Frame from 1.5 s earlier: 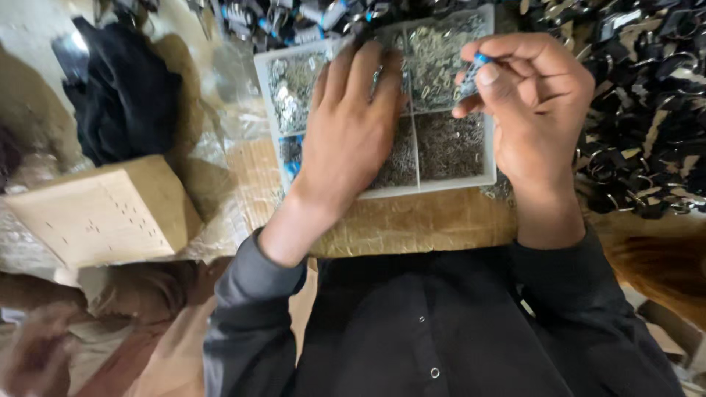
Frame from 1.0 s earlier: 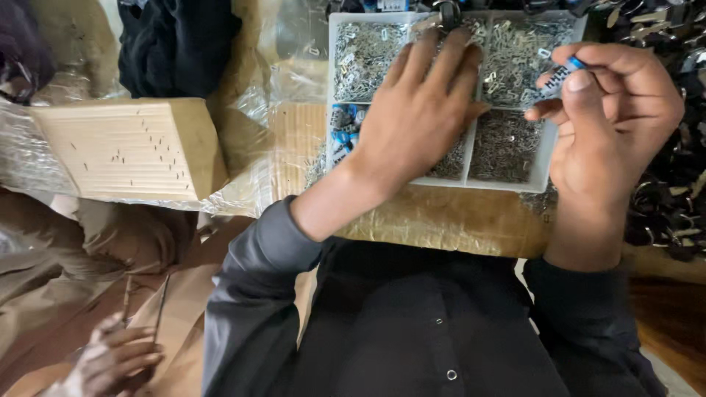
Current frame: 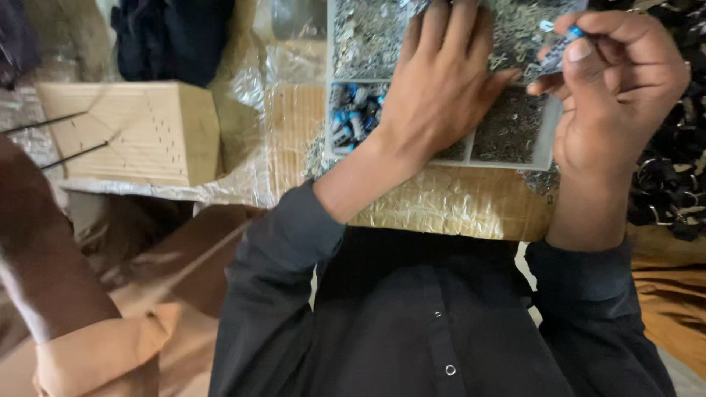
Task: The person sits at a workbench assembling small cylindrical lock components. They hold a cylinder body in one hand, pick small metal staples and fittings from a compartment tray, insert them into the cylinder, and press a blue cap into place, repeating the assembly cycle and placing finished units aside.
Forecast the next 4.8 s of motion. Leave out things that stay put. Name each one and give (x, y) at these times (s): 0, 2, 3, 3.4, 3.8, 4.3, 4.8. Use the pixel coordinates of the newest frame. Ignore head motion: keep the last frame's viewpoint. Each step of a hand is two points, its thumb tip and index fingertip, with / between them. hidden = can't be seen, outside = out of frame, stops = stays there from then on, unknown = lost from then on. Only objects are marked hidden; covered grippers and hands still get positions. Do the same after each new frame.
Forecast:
grey lock cylinder with blue cap: (560, 47) (557, 50) hidden hidden (541, 73) (618, 90) (610, 127)
left hand: (512, 70)/(482, 2) outside/(418, 38) (473, 180)/(458, 179) (457, 187)/(458, 176) (441, 198)/(444, 185) (434, 201)/(443, 191) (412, 202)/(412, 193)
right hand: (580, 42)/(581, 35) (582, 41)/(577, 27) (578, 53)/(578, 81) (581, 66)/(582, 83) (576, 70)/(568, 75) (645, 89)/(635, 83) (630, 126)/(626, 119)

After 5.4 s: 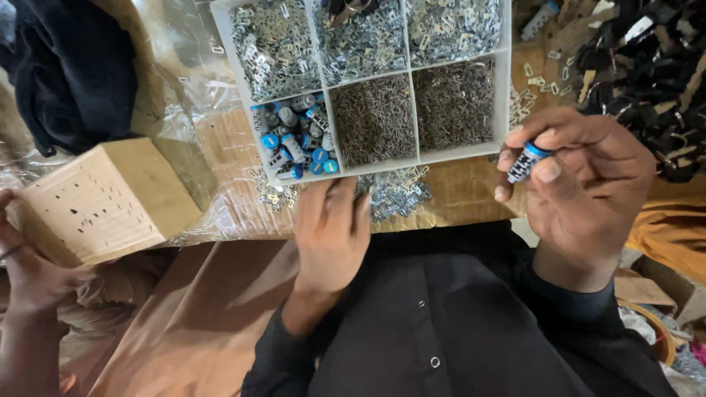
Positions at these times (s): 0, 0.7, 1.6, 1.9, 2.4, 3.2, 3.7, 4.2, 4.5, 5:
grey lock cylinder with blue cap: (525, 163) (555, 190) (482, 221) (461, 224) (435, 221) (447, 216) (441, 212) (415, 203) (389, 154) (388, 157)
small batch of silver metal wafers: (523, 101) (523, 101) (523, 101) (523, 101) (523, 101) (523, 101) (519, 129) (508, 148) (490, 156) (495, 157)
left hand: (368, 197)/(351, 170) (415, 214)/(426, 198) (452, 258)/(458, 232) (456, 235)/(462, 230) (427, 228)/(427, 225) (434, 228)/(439, 221) (428, 227)/(435, 219) (406, 212)/(407, 209) (379, 169)/(379, 164) (377, 170)/(378, 165)
right hand: (545, 161)/(543, 143) (574, 193)/(575, 180) (490, 225)/(491, 208) (491, 206)/(491, 184) (576, 94)/(567, 73) (585, 66)/(567, 57) (554, 99)/(541, 70) (536, 141)/(515, 97) (519, 167)/(498, 129) (526, 116)/(501, 87)

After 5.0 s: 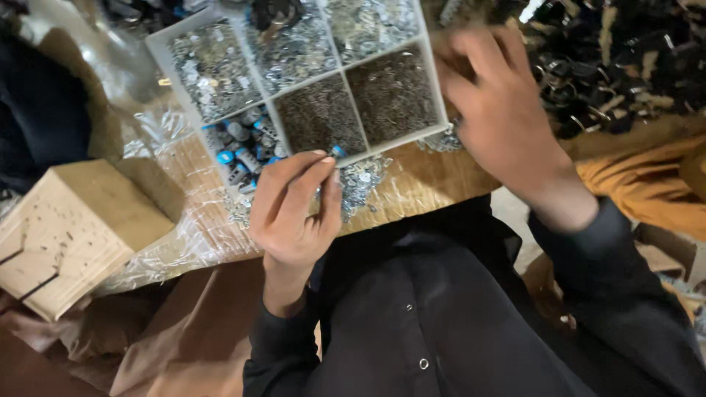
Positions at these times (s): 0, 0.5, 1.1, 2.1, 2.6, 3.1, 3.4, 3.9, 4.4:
grey lock cylinder with blue cap: (336, 153) (340, 154) (339, 155) (319, 148) (349, 95) (337, 93) (342, 111) (346, 116) (341, 102)
small batch of silver metal wafers: (443, 139) (454, 141) (448, 146) (427, 153) (410, 158) (410, 158) hidden hidden hidden
left hand: (331, 168)/(327, 162) (331, 168)/(328, 162) (330, 169)/(328, 164) (294, 189)/(279, 195) (229, 215)/(211, 196) (315, 122)/(306, 111) (318, 125)/(307, 118) (320, 127)/(304, 123) (318, 113)/(306, 104)
right hand: (463, 96)/(433, 72) (514, 121)/(489, 77) (491, 167)/(466, 128) (350, 141)/(332, 117) (366, 78)/(345, 65) (350, 103)/(336, 73) (345, 119)/(339, 87) (353, 115)/(351, 94) (346, 111)/(344, 85)

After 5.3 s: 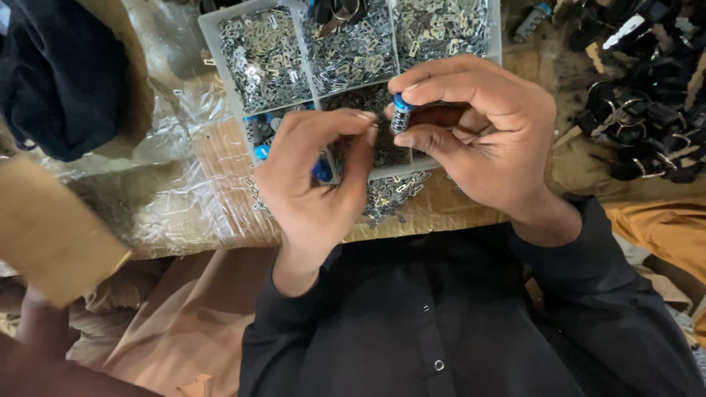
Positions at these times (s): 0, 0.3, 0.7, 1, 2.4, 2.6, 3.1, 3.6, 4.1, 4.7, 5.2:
grey lock cylinder with blue cap: (400, 114) (397, 119) (399, 118) (399, 118) (397, 115) (399, 116) (395, 119) (395, 129) (393, 128) (387, 139) (410, 96)
left hand: (366, 126)/(362, 118) (369, 132)/(358, 118) (371, 122)/(370, 102) (374, 123)/(372, 117) (374, 134)/(370, 124) (374, 127)/(371, 112) (371, 130)/(356, 124) (374, 133)/(359, 132) (373, 135)/(346, 138) (375, 152)/(348, 151) (365, 127)/(367, 116)
right hand: (403, 121)/(409, 95) (406, 120)/(409, 102) (403, 125)/(411, 101) (403, 126)/(410, 101) (403, 124)/(408, 96) (404, 124)/(409, 95) (398, 127)/(404, 104) (399, 131)/(402, 115) (404, 133)/(403, 117) (399, 141)/(392, 134) (408, 115)/(417, 76)

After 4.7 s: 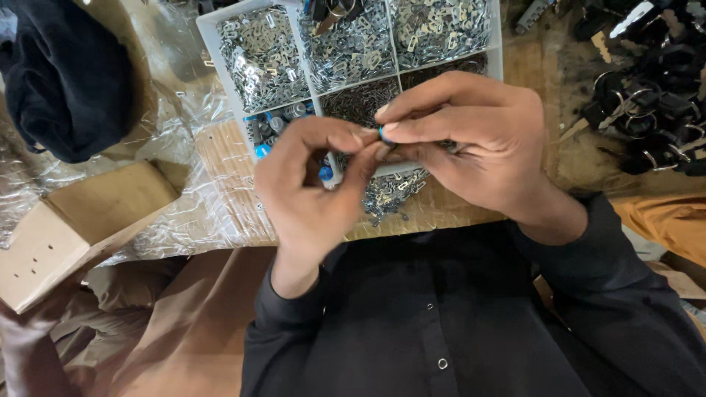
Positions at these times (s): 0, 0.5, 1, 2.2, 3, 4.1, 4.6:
grey lock cylinder with blue cap: (387, 136) (409, 91) (405, 106) (410, 99) (406, 108) (416, 101) (418, 100)
left hand: (376, 149)/(348, 149) (365, 124)/(367, 113) (375, 117)/(373, 104) (374, 122)/(361, 105) (380, 115)/(376, 107) (345, 220)/(336, 228) (286, 214)/(280, 214)
right hand: (399, 137)/(391, 130) (407, 111)/(415, 71) (406, 121)/(415, 85) (404, 115)/(413, 82) (403, 125)/(416, 89) (410, 117)/(425, 80) (411, 118)/(420, 77)

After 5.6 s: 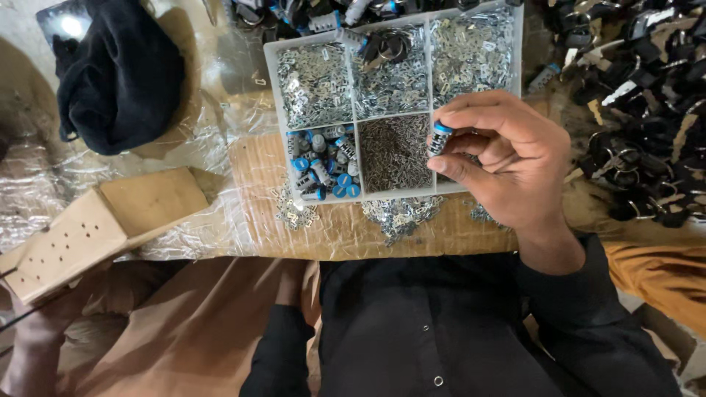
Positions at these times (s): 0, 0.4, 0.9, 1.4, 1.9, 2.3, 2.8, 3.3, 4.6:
grey lock cylinder with blue cap: (439, 139) (428, 143) (430, 140) (428, 153) (427, 160) (432, 140) (428, 154) (431, 142) (437, 138)
left hand: (203, 230)/(196, 230) (391, 320)/(389, 307) (400, 163)/(399, 151) (408, 162)/(401, 151) (410, 169)/(395, 159) (400, 153)/(402, 142) (407, 159)/(394, 147) (402, 153)/(398, 142) (404, 154)/(406, 142)
right hand: (436, 155)/(447, 117) (430, 159)/(433, 123) (433, 153)/(437, 124) (429, 164)/(436, 138) (424, 165)/(432, 146) (430, 153)/(440, 123) (428, 162)/(438, 139) (429, 155)/(436, 126) (434, 150)/(446, 120)

